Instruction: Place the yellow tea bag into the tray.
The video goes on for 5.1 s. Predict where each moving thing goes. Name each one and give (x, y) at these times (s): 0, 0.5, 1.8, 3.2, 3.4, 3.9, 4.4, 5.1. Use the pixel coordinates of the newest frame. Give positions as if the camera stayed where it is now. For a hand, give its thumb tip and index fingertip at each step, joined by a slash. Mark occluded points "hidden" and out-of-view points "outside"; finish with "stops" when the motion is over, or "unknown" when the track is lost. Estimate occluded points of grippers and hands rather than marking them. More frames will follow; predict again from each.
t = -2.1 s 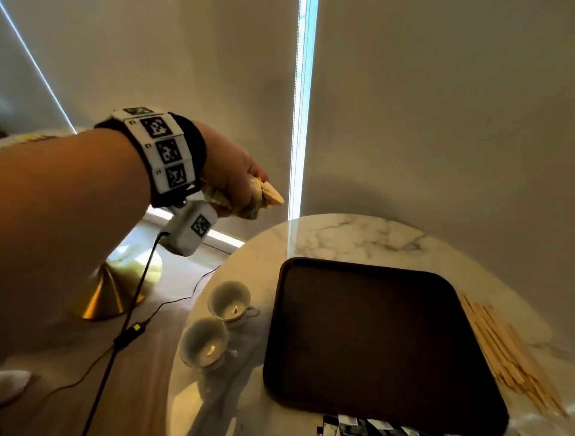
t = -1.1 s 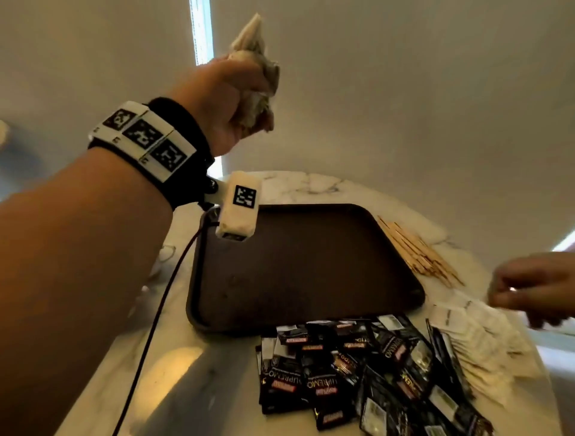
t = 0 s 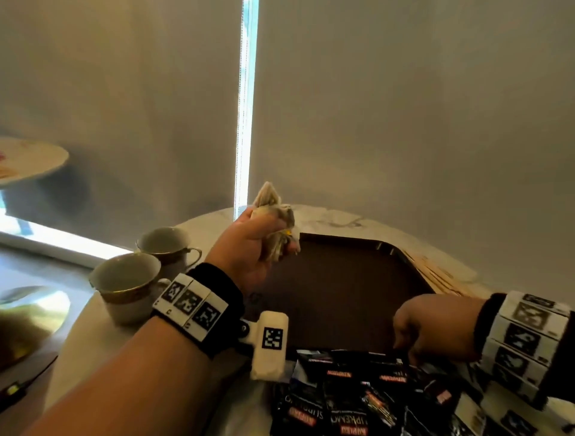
bunch of tea bags: (274, 220) (267, 230) (248, 224) (207, 198) (210, 200) (211, 199) (220, 208) (255, 229)
white tea bag: hidden hidden (278, 225) (257, 249) (253, 247) (243, 243) hidden hidden
left hand: (287, 222)/(283, 212) (270, 222)/(273, 216) (266, 225)/(254, 211) (182, 170)/(196, 181) (180, 174)/(194, 183) (181, 174)/(197, 184) (194, 175)/(215, 188) (266, 216)/(255, 204)
right hand: (406, 361)/(394, 354) (343, 252)/(339, 252) (279, 220)/(275, 211) (271, 257)/(265, 247) (266, 266)/(257, 254) (258, 262)/(249, 252) (259, 246)/(248, 239) (249, 205)/(248, 201)

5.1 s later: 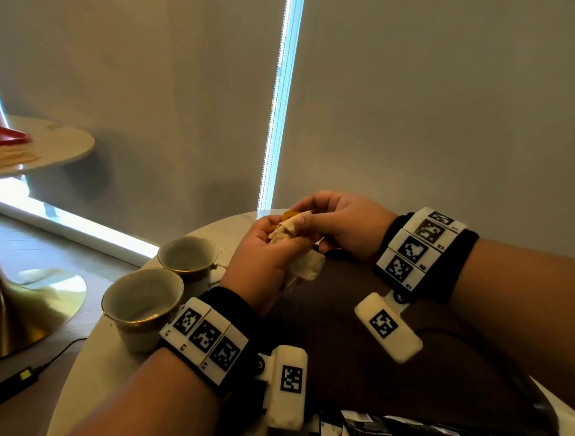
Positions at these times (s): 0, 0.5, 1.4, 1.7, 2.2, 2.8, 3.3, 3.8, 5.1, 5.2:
bunch of tea bags: (296, 249) (288, 246) (281, 246) (284, 251) (285, 253) (276, 242) (285, 263) (286, 256) (295, 264) (295, 265)
tea bag with yellow tag: (293, 218) (303, 213) (318, 202) (330, 192) (337, 182) (332, 199) (338, 188) (337, 197) (328, 234) (329, 235)
tea bag with yellow tag: hidden hidden hidden (281, 222) (289, 219) (268, 204) (294, 228) (340, 246) hidden hidden
left hand: (311, 236)/(297, 219) (292, 225)/(282, 213) (279, 221)/(274, 215) (283, 228)/(280, 222) (283, 230)/(288, 227) (265, 212)/(271, 211) (280, 235)/(278, 226) (290, 223)/(290, 221) (300, 232)/(306, 228) (299, 230)/(303, 231)
right hand: (293, 222)/(290, 215) (309, 216)/(299, 205) (333, 202)/(320, 192) (344, 191)/(333, 182) (342, 173)/(338, 170) (339, 194)/(339, 184) (347, 187)/(342, 173) (344, 194)/(341, 182) (321, 233)/(314, 219) (323, 233)/(315, 220)

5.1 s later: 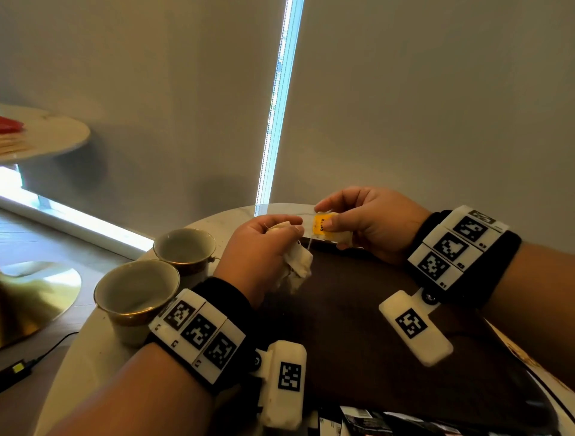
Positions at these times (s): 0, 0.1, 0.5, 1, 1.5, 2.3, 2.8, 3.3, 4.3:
tea bag with yellow tag: (329, 227) (330, 228) (336, 219) (335, 223) (332, 228) (343, 246) (343, 248) (342, 241) (340, 242)
left hand: (300, 225)/(306, 221) (299, 223)/(304, 224) (316, 236)/(318, 238) (314, 233)/(315, 240) (311, 234)/(313, 239) (300, 223)/(300, 234) (303, 224)/(304, 227) (324, 238)/(323, 238) (324, 234)/(317, 234)
right hand: (322, 226)/(315, 212) (324, 226)/(315, 213) (332, 215)/(321, 204) (334, 222)/(327, 210) (331, 243)/(329, 227) (335, 232)/(322, 226) (333, 236)/(327, 237) (325, 243)/(322, 236) (328, 235)/(322, 228)

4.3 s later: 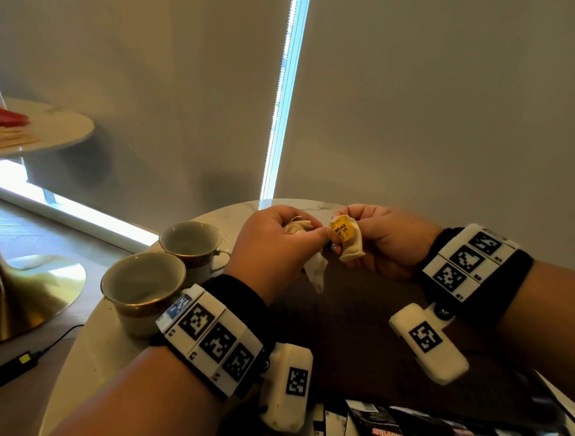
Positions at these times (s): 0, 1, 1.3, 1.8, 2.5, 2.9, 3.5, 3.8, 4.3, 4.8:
bunch of tea bags: (311, 254) (307, 248) (305, 249) (309, 254) (309, 265) (300, 246) (307, 254) (302, 250) (301, 256) (281, 225)
tea bag with yellow tag: (347, 236) (341, 237) (340, 236) (333, 231) (354, 218) (341, 228) (322, 229) (330, 235) (333, 239) (331, 228)
left hand: (330, 228)/(323, 228) (327, 226)/(322, 220) (322, 222)/(323, 223) (322, 217)/(324, 219) (329, 237)/(329, 235) (304, 217)/(304, 227) (316, 227)/(324, 229) (310, 223)/(312, 225) (323, 226)/(314, 230) (269, 177)/(272, 191)
right hand: (335, 229)/(329, 222) (331, 235)/(322, 241) (331, 232)/(321, 240) (322, 244)/(317, 240) (354, 206)/(337, 218) (340, 222)/(338, 218) (315, 232)/(322, 225) (330, 224)/(330, 217) (328, 228)/(327, 213) (335, 233)/(335, 219)

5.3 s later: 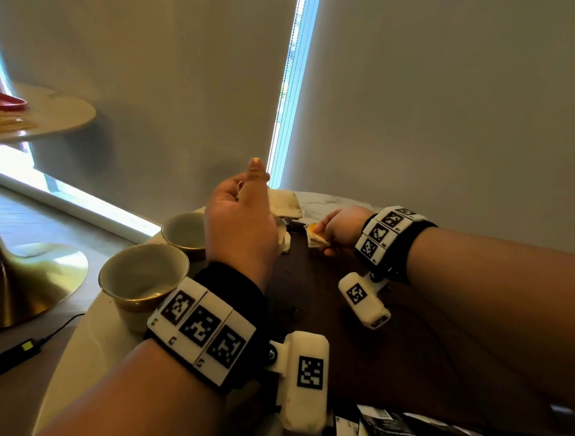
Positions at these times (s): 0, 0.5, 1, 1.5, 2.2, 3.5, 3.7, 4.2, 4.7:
bunch of tea bags: (282, 213) (283, 213) (284, 216) (285, 218) (291, 223) (279, 220) (266, 205) stops
tea bag with yellow tag: (316, 236) (299, 238) (303, 243) stops
white tea bag: hidden hidden hidden hidden hidden (309, 207) (311, 226) (277, 245) (280, 244)
left hand: (253, 158)/(266, 173) (257, 164)/(268, 179) (257, 163)/(268, 178) (252, 162)/(274, 179) (265, 164)/(280, 186) (269, 175)/(271, 185) (236, 158)/(245, 170) (218, 153)/(235, 165) (219, 154)/(237, 167)
right hand: (326, 241)/(319, 235) (303, 242)/(296, 234) (309, 234)/(308, 233) (305, 243)/(296, 242) (303, 218)/(300, 205) (320, 216)/(309, 204) (322, 228)/(308, 221) (295, 248)/(278, 238) (299, 237)/(287, 234)

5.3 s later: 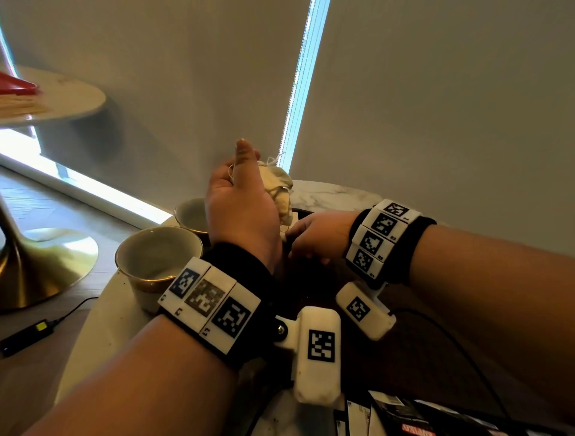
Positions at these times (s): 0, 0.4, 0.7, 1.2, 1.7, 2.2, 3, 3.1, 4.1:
bunch of tea bags: (276, 188) (282, 194) (289, 201) (290, 213) (292, 217) (290, 218) (272, 197) (273, 197) (276, 199)
white tea bag: hidden hidden (294, 188) (297, 185) (310, 177) (316, 181) (288, 231) stops
left hand: (235, 135)/(255, 150) (240, 142)/(265, 156) (247, 153)/(275, 155) (271, 145)/(293, 174) (304, 179)/(300, 181) (279, 162)/(286, 173) (238, 136)/(263, 155) (238, 137)/(264, 155) (243, 142)/(270, 161)
right hand: (290, 252)/(287, 246) (304, 215)/(295, 210) (305, 188)/(301, 176) (307, 189)/(304, 192) (321, 192)/(326, 179) (328, 201)/(316, 176) (304, 236)/(286, 223) (304, 237)/(288, 224) (302, 235)/(288, 231)

